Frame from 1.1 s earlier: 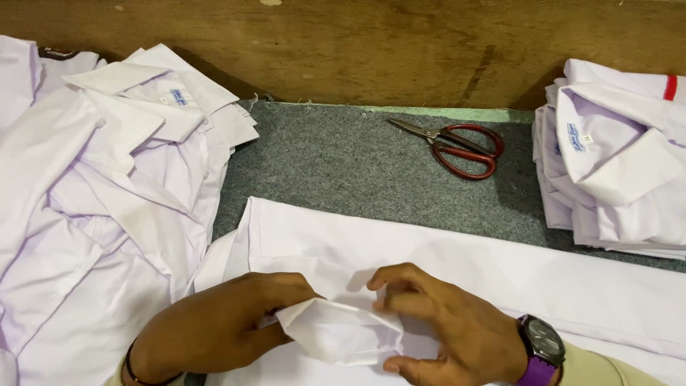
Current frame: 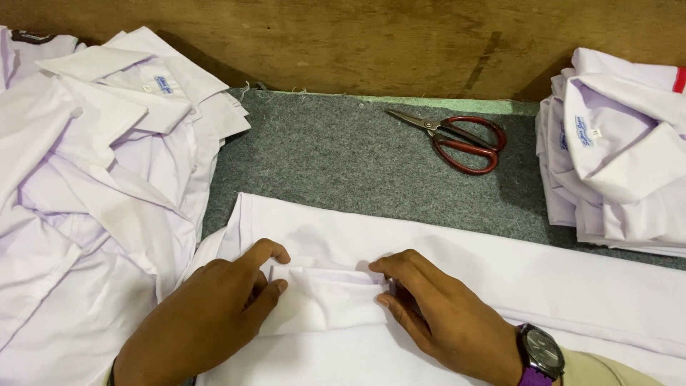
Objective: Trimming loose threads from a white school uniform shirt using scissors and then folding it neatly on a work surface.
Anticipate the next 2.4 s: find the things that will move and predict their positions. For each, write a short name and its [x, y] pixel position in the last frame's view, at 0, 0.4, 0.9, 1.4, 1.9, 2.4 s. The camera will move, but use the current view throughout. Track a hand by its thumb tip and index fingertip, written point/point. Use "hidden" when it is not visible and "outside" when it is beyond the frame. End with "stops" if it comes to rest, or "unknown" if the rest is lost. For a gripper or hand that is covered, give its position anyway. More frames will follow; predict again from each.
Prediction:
white uniform shirt: [423, 303] [423, 306] [431, 309] [438, 317] [440, 327] [440, 327]
left hand: [280, 286]/[284, 273] [274, 288]/[278, 259] [341, 287]/[337, 232] [337, 291]/[319, 221] [327, 287]/[314, 218] [327, 290]/[317, 217]
right hand: [381, 301]/[370, 271] [381, 297]/[373, 276] [364, 331]/[353, 267] [460, 321]/[468, 248] [679, 338]/[684, 271] outside

